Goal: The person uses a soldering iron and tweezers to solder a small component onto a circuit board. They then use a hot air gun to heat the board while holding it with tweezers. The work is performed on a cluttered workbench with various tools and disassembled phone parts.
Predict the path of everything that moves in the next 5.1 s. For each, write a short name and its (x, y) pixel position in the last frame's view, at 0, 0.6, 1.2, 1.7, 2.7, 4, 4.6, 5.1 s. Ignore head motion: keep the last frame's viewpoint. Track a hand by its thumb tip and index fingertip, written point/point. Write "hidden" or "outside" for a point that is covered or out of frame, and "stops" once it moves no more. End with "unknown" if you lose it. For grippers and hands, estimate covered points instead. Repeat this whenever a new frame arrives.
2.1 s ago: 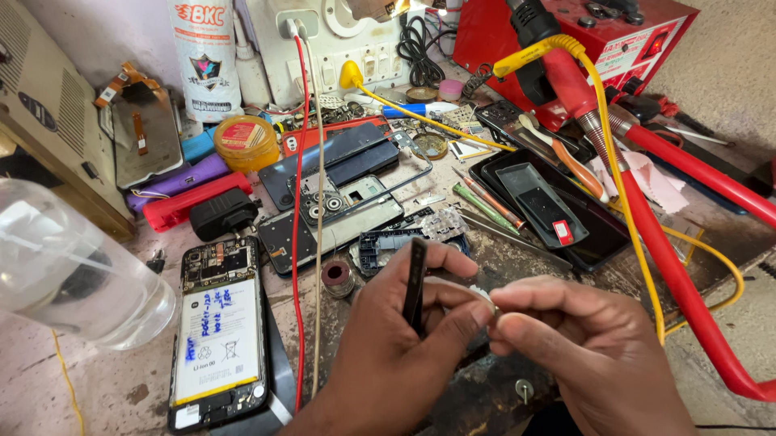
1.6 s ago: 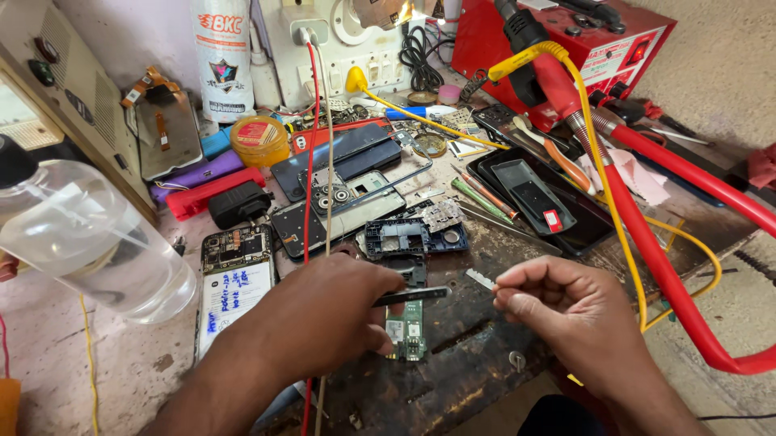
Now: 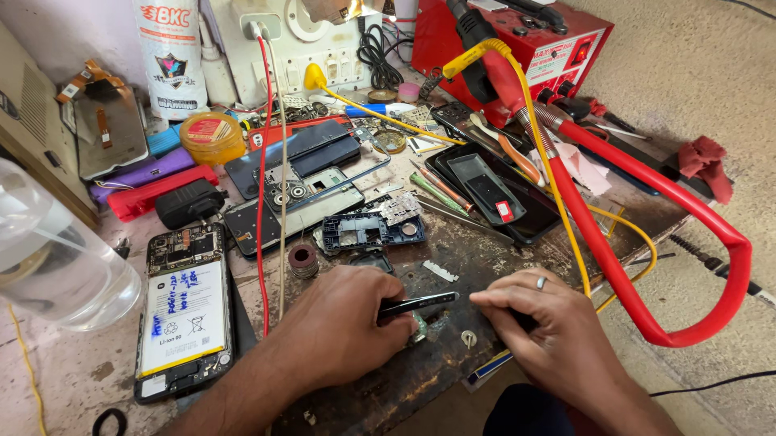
black tweezers: (412, 304) (426, 322) (428, 331) (371, 260) (417, 302) (274, 172) (193, 155) (273, 162)
green circuit board: (412, 327) (422, 337) (419, 343) (417, 335) (454, 330) (453, 338) stops
maroon solder wire spool: (303, 260) (303, 260) (303, 260) (303, 260) (303, 260) (303, 260) (302, 260) (444, 273)
left hand: (411, 328)/(395, 311) (426, 376)/(409, 328) (424, 376)/(417, 330) (379, 301)/(358, 261) (424, 338)/(421, 280) (294, 179)/(320, 213) (205, 152)/(246, 191) (289, 170)/(317, 210)
right hand: (489, 313)/(478, 297) (482, 354)/(475, 332) (479, 359)/(465, 324) (445, 355)/(442, 344) (481, 347)/(477, 338) (479, 234)/(474, 218) (301, 288)/(289, 250) (453, 292)/(436, 264)

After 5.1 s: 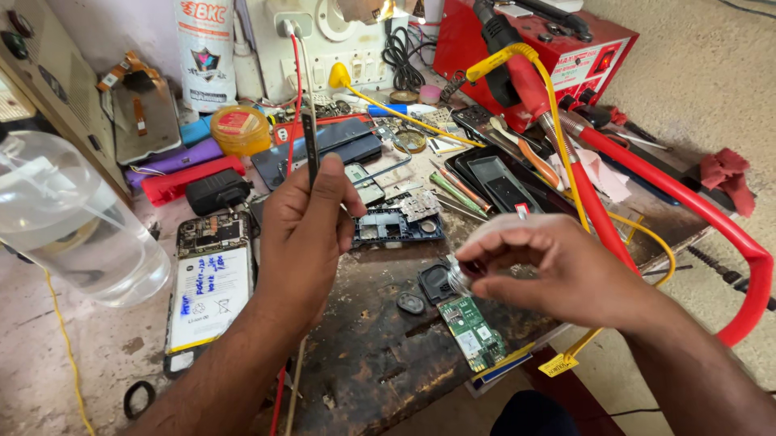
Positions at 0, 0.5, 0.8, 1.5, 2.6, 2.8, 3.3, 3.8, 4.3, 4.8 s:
black tweezers: (312, 157) (332, 171) (337, 172) (464, 323) (490, 336) (491, 339) stops
green circuit board: (470, 332) (470, 332) (470, 332) (487, 343) (481, 350) (480, 352) stops
maroon solder wire spool: (466, 274) (478, 301) (473, 296) stops
left hand: (326, 165)/(350, 205) (349, 179)/(366, 217) (357, 182)/(372, 223) (470, 382)/(442, 341) (481, 391)/(464, 338) (477, 390)/(459, 345) stops
right hand: (477, 291)/(461, 263) (485, 324)/(471, 292) (507, 308)/(496, 280) (509, 303)/(498, 285) (520, 368)/(512, 350) (519, 368)/(506, 352) (512, 371)/(508, 352) (507, 371)/(507, 349) (510, 369)/(506, 351) (514, 369)/(508, 347)

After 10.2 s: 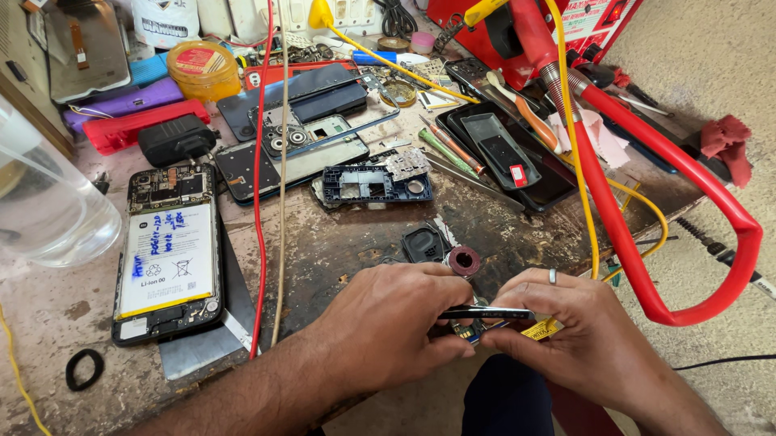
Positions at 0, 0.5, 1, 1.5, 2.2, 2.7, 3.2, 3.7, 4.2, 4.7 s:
black tweezers: (481, 314) (482, 314) (483, 315) (449, 251) (378, 152) (382, 178) (471, 189) (522, 251) hidden hidden
green circuit board: (468, 327) (468, 327) (469, 328) (462, 304) stops
red and black hot air gun: (527, 17) (527, 17) (527, 17) (527, 17) outside outside (629, 391) (487, 369) hidden hidden
left hand: (461, 356)/(450, 316) (462, 355)/(451, 316) (463, 358)/(452, 319) (482, 310)/(437, 278) (381, 179)/(397, 206) (395, 181)/(416, 192) (499, 204)/(525, 182) (540, 258)/(562, 267) (481, 257)/(498, 270) (481, 253)/(497, 266)
right hand: (490, 346)/(491, 320) (490, 345)/(492, 319) (492, 348)/(493, 317) (621, 218)/(620, 205) (535, 31)/(554, 25) (726, 86)/outside (564, 367)/(599, 344) (493, 357)/(489, 348) (492, 336)/(490, 330) (491, 341)/(492, 334)

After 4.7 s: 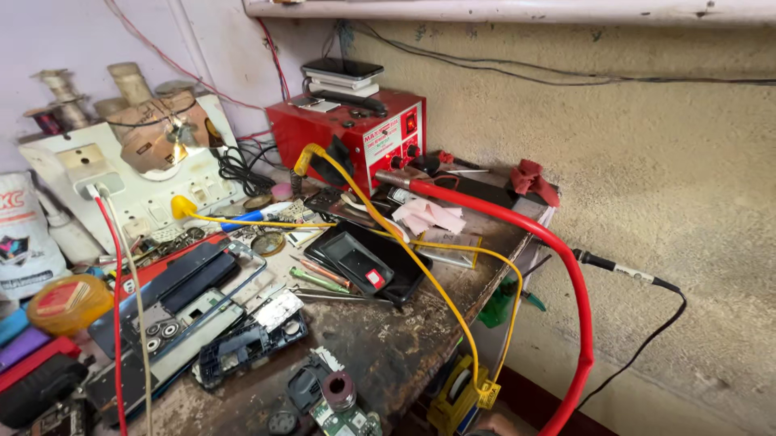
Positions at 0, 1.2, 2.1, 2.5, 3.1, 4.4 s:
black tweezers: hidden (335, 435) outside outside (315, 401) (308, 397)
left hand: (357, 391)/(383, 392) outside/(371, 432) outside outside/(363, 429) (331, 424)/(340, 397) (323, 410)/(327, 393)
right hand: outside/(478, 433) outside outside outside outside outside

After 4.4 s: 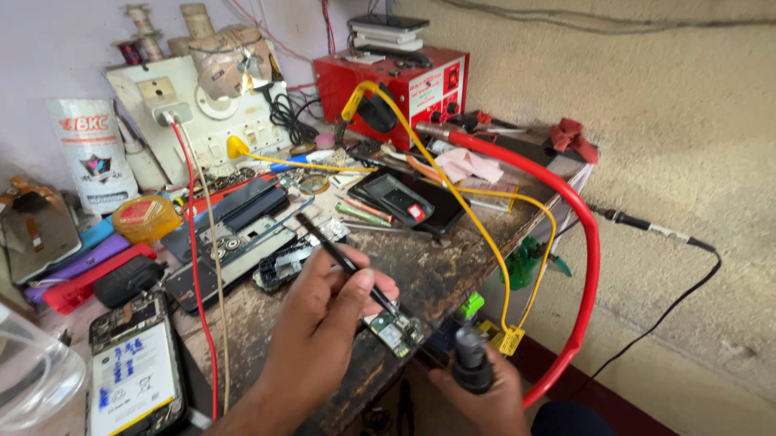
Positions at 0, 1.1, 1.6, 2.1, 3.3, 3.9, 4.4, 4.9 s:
black tweezers: (349, 266) (317, 266) (321, 263) (318, 268) (315, 266) (324, 267) stops
red and black hot air gun: (472, 362) (371, 73) (367, 88) stops
left hand: (363, 277)/(365, 266) (332, 268)/(336, 257) (335, 267)/(339, 255) (340, 274)/(340, 262) (332, 270)/(337, 257) (338, 273)/(346, 259) stops
right hand: (435, 374)/(453, 352) (375, 103)/(382, 71) (452, 93)/(448, 92) (453, 113)/(447, 112) (445, 216)/(440, 212) (428, 351)/(408, 341) (437, 357)/(417, 344) (430, 348)/(432, 338)

